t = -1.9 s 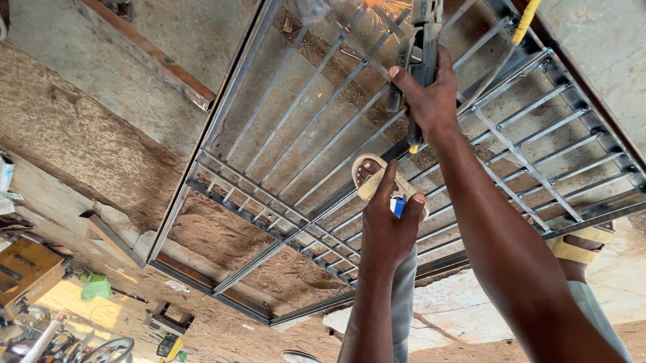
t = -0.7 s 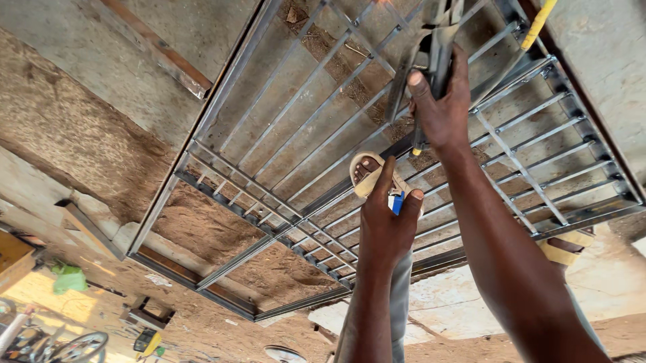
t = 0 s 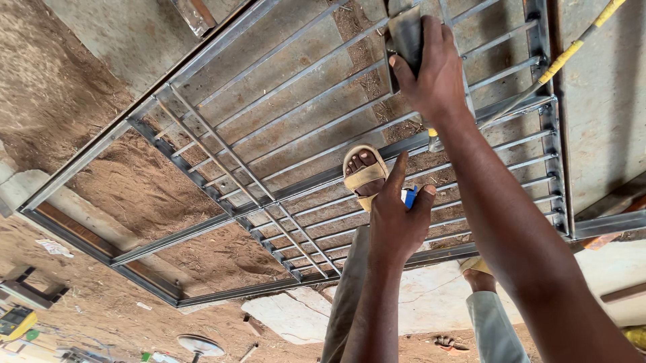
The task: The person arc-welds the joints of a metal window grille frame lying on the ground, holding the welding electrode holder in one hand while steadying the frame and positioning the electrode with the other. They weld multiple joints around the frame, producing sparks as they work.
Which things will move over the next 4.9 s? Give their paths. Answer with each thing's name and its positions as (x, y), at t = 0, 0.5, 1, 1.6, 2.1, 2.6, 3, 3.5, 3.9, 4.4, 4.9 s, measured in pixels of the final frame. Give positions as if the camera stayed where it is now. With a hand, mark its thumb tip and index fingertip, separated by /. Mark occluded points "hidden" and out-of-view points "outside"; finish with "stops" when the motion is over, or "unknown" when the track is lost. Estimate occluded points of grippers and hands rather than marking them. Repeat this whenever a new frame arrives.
black welding electrode holder with cable: (407, 35) (393, 31) (393, 30) (393, 29) (394, 28) (395, 26) (381, 50) (432, 46) (426, 46) (424, 42) (423, 41)
small blue and black object, like folded dark glasses: (409, 198) (399, 195) (396, 194) (393, 193) (393, 193) (390, 191) (383, 189) stops
left hand: (431, 190)/(403, 156) (424, 183)/(392, 151) (420, 180)/(387, 149) (417, 182)/(386, 151) (416, 179)/(387, 149) (412, 178)/(383, 147) (407, 174)/(375, 144) (409, 178)/(380, 147) (404, 184)/(382, 155) (406, 182)/(384, 152) (406, 178)/(380, 151)
right hand: (398, 59)/(426, 17) (391, 54)/(409, 9) (394, 50)/(401, 20) (394, 50)/(403, 15) (394, 47)/(413, 9) (395, 48)/(414, 11) (370, 75)/(396, 45) (428, 32)/(439, 23) (394, 44)/(424, 27) (392, 45)/(418, 31) (390, 42)/(419, 22)

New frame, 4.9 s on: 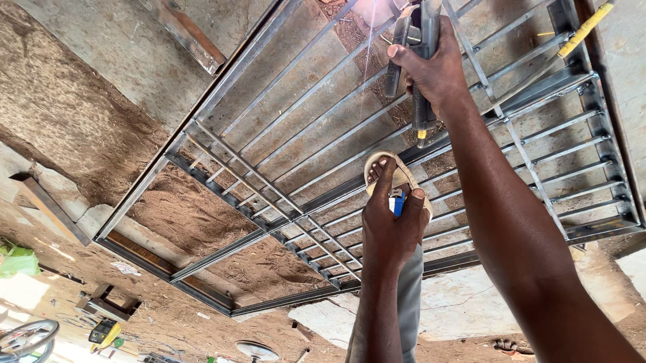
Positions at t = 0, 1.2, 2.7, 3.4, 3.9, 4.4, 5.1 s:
black welding electrode holder with cable: (426, 42) (425, 45) hidden outside outside outside (363, 303)
small blue and black object, like folded dark glasses: (398, 205) (397, 204) hidden outside outside outside (377, 355)
left hand: (419, 190)/(392, 162) (419, 188)/(389, 162) outside outside outside outside (379, 352)/(372, 336)

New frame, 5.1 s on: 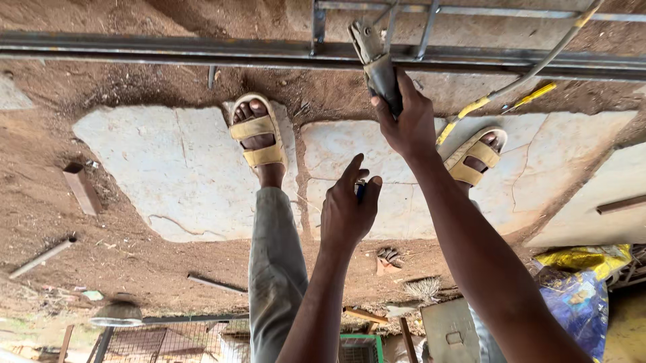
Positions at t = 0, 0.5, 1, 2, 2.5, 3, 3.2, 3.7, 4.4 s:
black welding electrode holder with cable: (381, 76) (390, 84) (425, 90) (405, 77) (403, 77) (404, 74) (404, 75) (461, 49) (415, 36)
small blue and black object, like folded dark glasses: (360, 190) (352, 190) (349, 193) (352, 189) (353, 189) (354, 190) (353, 190) (349, 181) (347, 182)
right hand: (375, 98)/(393, 64) (369, 105)/(396, 92) (410, 96)/(408, 91) (380, 85)/(388, 82) (380, 87)/(385, 84) (382, 83)/(387, 77) (384, 86)/(389, 77) (424, 47)/(460, 36) (403, 56)/(435, 21)

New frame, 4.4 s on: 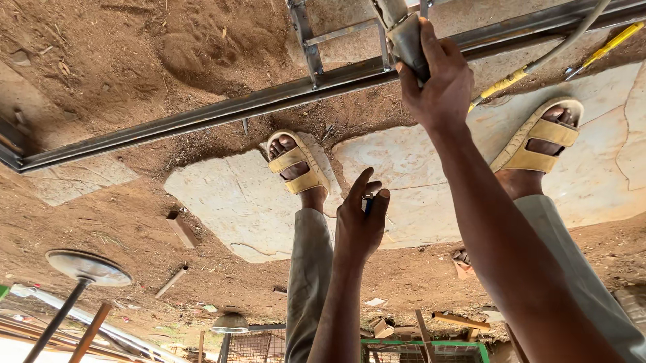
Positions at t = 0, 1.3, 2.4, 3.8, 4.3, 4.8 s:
black welding electrode holder with cable: (407, 42) (407, 37) (375, 55) (376, 42) (378, 43) (373, 45)
small blue and black object, like folded dark glasses: (367, 204) (366, 205) (394, 135) (395, 124) (398, 122) (392, 118)
left hand: (386, 192)/(370, 169) (384, 192)/(367, 169) (379, 101)/(381, 87) (374, 88)/(385, 81) (376, 85)/(391, 83) (373, 88)/(376, 78)
right hand: (402, 65)/(423, 21) (401, 61)/(426, 13) (374, 78)/(389, 30) (375, 64)/(388, 19) (377, 62)/(383, 22) (375, 67)/(388, 27)

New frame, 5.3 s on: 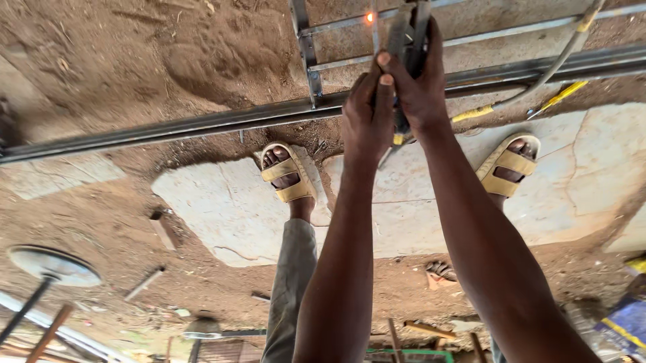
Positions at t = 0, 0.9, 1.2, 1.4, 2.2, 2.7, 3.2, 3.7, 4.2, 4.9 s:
black welding electrode holder with cable: (411, 45) (396, 42) (396, 44) (396, 43) (396, 43) (402, 43) (427, 37) stops
left hand: (387, 76)/(381, 57) (369, 69)/(366, 52) (369, 68)/(366, 56) (369, 69)/(366, 54) (367, 68)/(367, 68) (371, 73)/(366, 59) (402, 64)/(392, 41) (398, 67)/(389, 44) (396, 70)/(387, 48) (400, 65)/(388, 48)
right hand: (386, 59)/(426, 19) (369, 52)/(416, 10) (369, 51)/(413, 9) (368, 50)/(405, 10) (369, 48)/(396, 18) (378, 48)/(415, 18) (404, 38)/(423, 21) (400, 39)/(428, 14) (400, 41)/(434, 9) (397, 46)/(419, 27)

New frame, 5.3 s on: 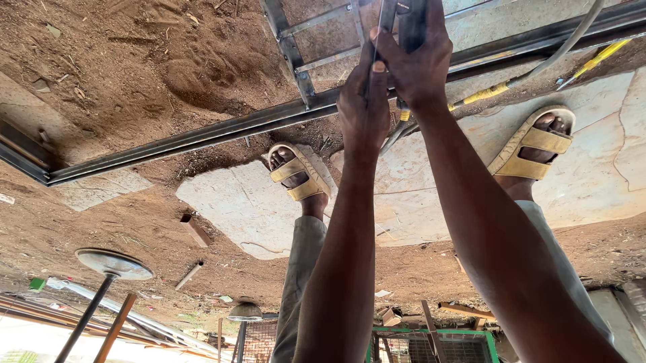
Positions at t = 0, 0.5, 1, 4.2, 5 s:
black welding electrode holder with cable: (410, 24) (402, 26) outside outside outside
left hand: (378, 62)/(374, 41) (379, 67)/(371, 43) (431, 113)/(426, 84) unknown
right hand: (377, 30)/outside (374, 44)/(402, 24) (465, 31)/outside outside outside

